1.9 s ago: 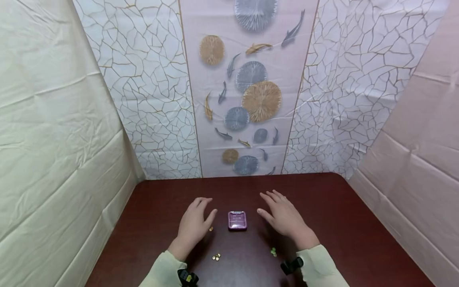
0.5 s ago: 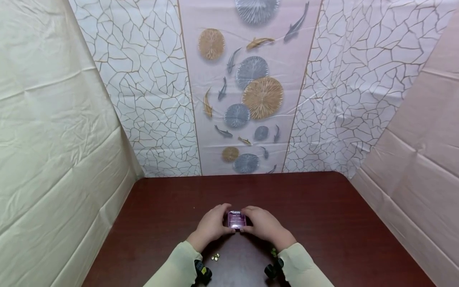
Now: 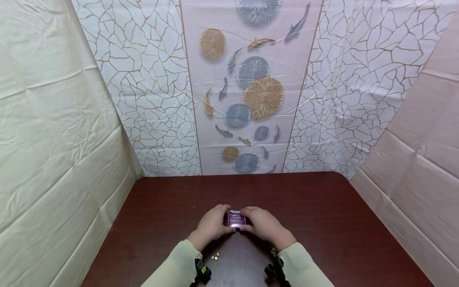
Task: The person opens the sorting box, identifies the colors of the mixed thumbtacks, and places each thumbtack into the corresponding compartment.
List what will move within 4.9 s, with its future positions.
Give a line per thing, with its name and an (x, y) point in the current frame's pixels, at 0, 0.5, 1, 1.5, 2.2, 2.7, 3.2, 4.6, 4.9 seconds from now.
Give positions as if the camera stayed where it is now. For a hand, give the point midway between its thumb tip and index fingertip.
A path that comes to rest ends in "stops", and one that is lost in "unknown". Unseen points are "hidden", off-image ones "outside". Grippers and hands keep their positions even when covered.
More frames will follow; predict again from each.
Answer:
left hand: (238, 217) (238, 218) (238, 219) (238, 218) (237, 218) (237, 219) (237, 219) (219, 224) (220, 226)
right hand: (244, 218) (244, 217) (245, 215) (245, 212) (245, 206) (246, 202) (245, 201) (276, 243) (274, 246)

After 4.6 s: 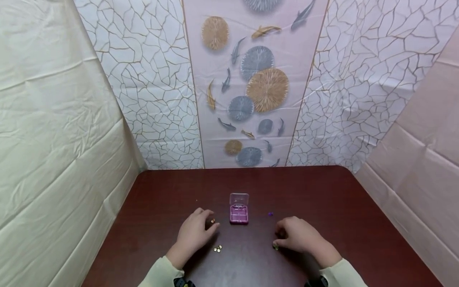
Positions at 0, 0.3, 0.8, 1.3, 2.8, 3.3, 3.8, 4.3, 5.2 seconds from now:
green thumbtack: hidden hidden hidden (274, 241) (256, 222) (244, 218) (244, 220) stops
right hand: (279, 238) (277, 241) (280, 240) (279, 240) (262, 221) (250, 215) (243, 212) (249, 215) (273, 245)

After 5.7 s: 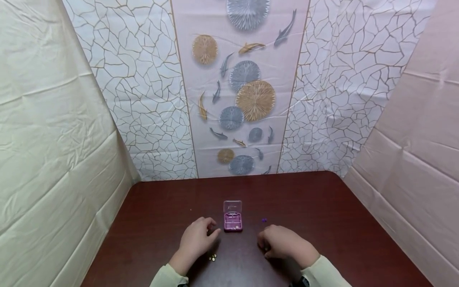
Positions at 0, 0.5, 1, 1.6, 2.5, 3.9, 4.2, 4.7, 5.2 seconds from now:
green thumbtack: (266, 248) (265, 247) (265, 246) (260, 230) (238, 221) stops
right hand: (269, 250) (271, 247) (271, 246) (265, 227) (242, 218) (258, 229) (266, 240) (275, 249) (277, 250)

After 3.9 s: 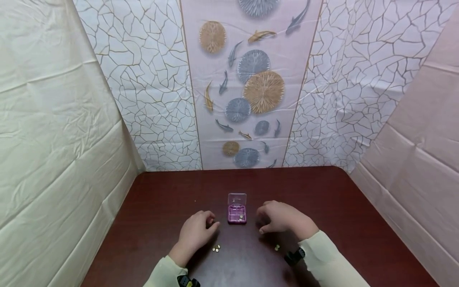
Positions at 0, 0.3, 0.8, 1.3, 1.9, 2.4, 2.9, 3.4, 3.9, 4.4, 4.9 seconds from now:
green thumbtack: (278, 246) (278, 246) hidden hidden (278, 244) (278, 244) (280, 244) (280, 238) (271, 230) (258, 223) (247, 216)
right hand: (263, 223) (270, 235) (279, 244) (282, 245) (283, 245) (286, 243) (286, 243) (286, 236) (279, 228) (265, 221) (251, 216)

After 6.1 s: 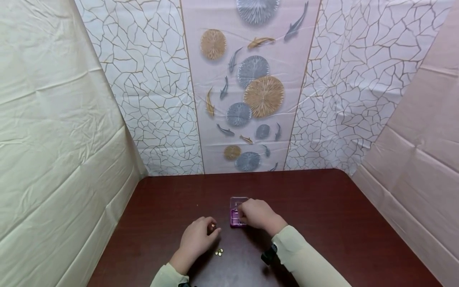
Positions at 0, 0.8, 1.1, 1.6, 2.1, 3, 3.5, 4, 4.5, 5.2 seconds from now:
green thumbtack: (280, 249) (280, 249) (280, 249) (280, 249) (280, 249) (278, 248) (276, 243) (263, 228) (252, 218) (246, 217)
right hand: (246, 218) (250, 217) (257, 221) (274, 234) (285, 250) (283, 247) (281, 241) (269, 227) (258, 216) (252, 216)

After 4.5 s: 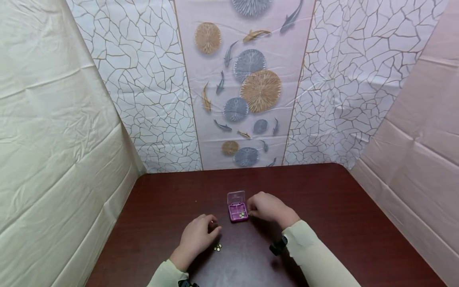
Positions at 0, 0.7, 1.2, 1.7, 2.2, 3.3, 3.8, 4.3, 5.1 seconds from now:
gold thumbtack: (215, 249) (215, 249) (215, 249) (215, 249) (216, 246) (218, 235) (222, 221) (226, 213) (233, 210)
left hand: (223, 224) (222, 225) (223, 227) (224, 238) (222, 244) (223, 233) (227, 221) (233, 213) (240, 208)
right hand: (255, 212) (250, 212) (249, 211) (250, 211) (251, 213) (264, 225) stops

